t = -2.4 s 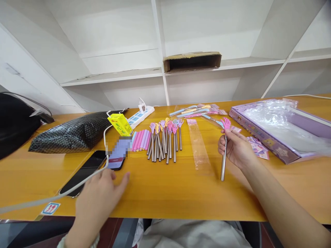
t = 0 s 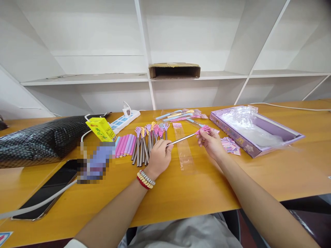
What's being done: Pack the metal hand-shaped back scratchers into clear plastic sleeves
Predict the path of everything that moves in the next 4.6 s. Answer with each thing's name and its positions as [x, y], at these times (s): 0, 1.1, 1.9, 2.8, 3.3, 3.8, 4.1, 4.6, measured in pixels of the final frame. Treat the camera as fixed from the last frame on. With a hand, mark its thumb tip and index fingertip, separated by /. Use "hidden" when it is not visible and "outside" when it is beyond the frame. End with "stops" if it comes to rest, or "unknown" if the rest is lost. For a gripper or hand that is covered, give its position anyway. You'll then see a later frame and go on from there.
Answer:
pink-headed metal back scratcher: [187, 137] [161, 142] stops
clear plastic sleeve: [183, 147] [183, 147] [184, 151] [198, 199] [208, 196] [206, 199] [185, 203] [187, 202]
pink paper label card: [177, 125] [177, 125] [179, 128] [184, 156] [183, 149] [182, 150] stops
left hand: [172, 146]/[172, 145] [163, 142]/[160, 148] [173, 151]/[174, 144] [184, 165]/[185, 155] [179, 153]/[176, 140] [181, 156]/[183, 146] [180, 156]/[182, 147] [179, 156]/[178, 142]
right hand: [202, 130]/[200, 133] [197, 135]/[195, 133] [185, 154]/[190, 157] [184, 164]/[184, 153] [184, 158]/[185, 147] [183, 160]/[185, 148] [184, 156]/[184, 150] [187, 149]/[185, 152]

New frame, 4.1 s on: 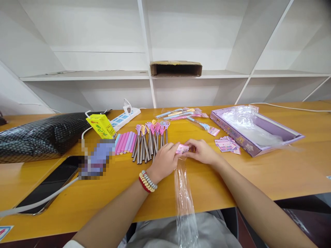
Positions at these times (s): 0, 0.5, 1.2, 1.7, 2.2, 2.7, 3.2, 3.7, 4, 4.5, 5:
clear plastic sleeve: [185, 200] [187, 199] [172, 188] [174, 185] [182, 178] [188, 178] [183, 185] [181, 186] [185, 197] [184, 192] [187, 187]
pink paper label card: [182, 149] [181, 150] [184, 148] [185, 147] [187, 147] [189, 144] [186, 148] [197, 133] [214, 133] [225, 144] [225, 144]
left hand: [180, 153]/[182, 145] [180, 154]/[179, 140] [177, 147]/[176, 138] [176, 146]/[176, 139] [180, 149]/[178, 141] [181, 149]/[179, 142] [183, 152]/[178, 139] [181, 152]/[178, 140] [177, 149]/[176, 139] [179, 152]/[179, 140] [183, 154]/[182, 142]
right hand: [184, 154]/[184, 148] [188, 147]/[185, 150] [191, 142]/[191, 143] [191, 140]/[189, 142] [192, 144]/[191, 147] [191, 139]/[192, 143] [188, 145]/[188, 148] [199, 132]/[198, 135] [218, 131]/[215, 132] [212, 131]/[211, 130] [189, 152]/[190, 155]

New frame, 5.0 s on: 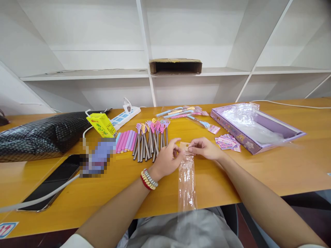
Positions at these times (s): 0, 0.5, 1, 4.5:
clear plastic sleeve: [187, 185] [186, 183] [199, 180] hidden
left hand: [183, 152]/[182, 140] [183, 150]/[181, 139] [172, 141]/[168, 134] [179, 153]/[182, 147]
right hand: [189, 150]/[190, 153] [188, 152]/[188, 154] [186, 153]/[184, 141] [198, 104]/[197, 101]

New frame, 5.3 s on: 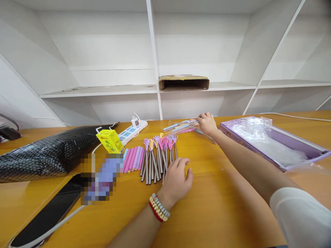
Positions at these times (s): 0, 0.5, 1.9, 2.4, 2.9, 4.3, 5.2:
blue telescopic back scratcher: [181, 126] [201, 153] [174, 147] [179, 149] [181, 153] [207, 134] [203, 143]
clear plastic sleeve with pink label: [185, 126] [200, 152] [167, 141] [169, 143] [169, 150] [176, 152] [198, 155]
left hand: [189, 170]/[191, 163] [164, 149]/[172, 150] [185, 155]/[183, 148] [186, 156]/[186, 156] [173, 152]/[170, 148] [163, 147]/[163, 152] [190, 167]/[191, 160]
right hand: [200, 123]/[196, 121] [225, 140]/[215, 134] [195, 170]/[194, 165] [197, 167]/[198, 168] [200, 163]/[199, 165] [215, 146]/[218, 153] [203, 155]/[205, 164]

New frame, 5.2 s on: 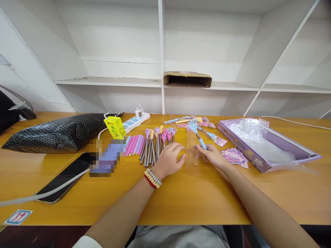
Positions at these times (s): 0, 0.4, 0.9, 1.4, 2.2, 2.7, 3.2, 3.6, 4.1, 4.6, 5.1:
blue telescopic back scratcher: [199, 136] [203, 136] [211, 137] [209, 149] [195, 143] [189, 145] [181, 152] [185, 139] [193, 136] stops
clear plastic sleeve with pink label: [191, 145] [185, 147] [182, 155] stops
left hand: [183, 155]/[186, 149] [193, 171]/[189, 165] [188, 158]/[182, 161] [188, 159]/[183, 162] [178, 148]/[179, 145] [176, 147]/[175, 143] [183, 155]/[185, 154] [159, 137]/[152, 143] [137, 132]/[135, 138] [130, 132]/[131, 138] [131, 132]/[132, 138]
right hand: [197, 146]/[198, 155] [197, 146]/[201, 157] [202, 143]/[204, 144] [207, 139]/[206, 146] [207, 141]/[205, 141] [200, 149]/[199, 149] [193, 153]/[192, 158] [227, 137]/[228, 139] [274, 129]/[274, 132] [306, 137]/[273, 130] [289, 134]/[268, 129]

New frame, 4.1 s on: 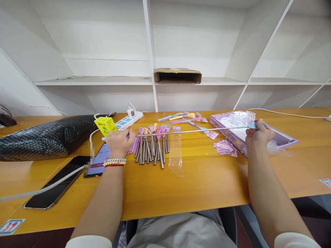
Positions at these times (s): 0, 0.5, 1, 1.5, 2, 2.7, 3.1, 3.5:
blue telescopic back scratcher: [186, 132] [186, 131] [185, 131] [178, 134] [181, 143] [184, 141] [188, 141] [195, 140]
left hand: [130, 132]/[129, 138] [123, 132]/[124, 138] [124, 131]/[125, 138] [152, 132]/[147, 139] [176, 144]/[169, 149] [179, 146]/[178, 145] [182, 147]/[179, 140] [185, 148]/[181, 147]
right hand: [258, 120]/[259, 122] [285, 125]/[257, 121] [271, 123]/[253, 120] [214, 125]/[211, 126] [190, 139]/[190, 143] [181, 134]/[182, 142] [183, 135]/[192, 142] [193, 127]/[200, 138]

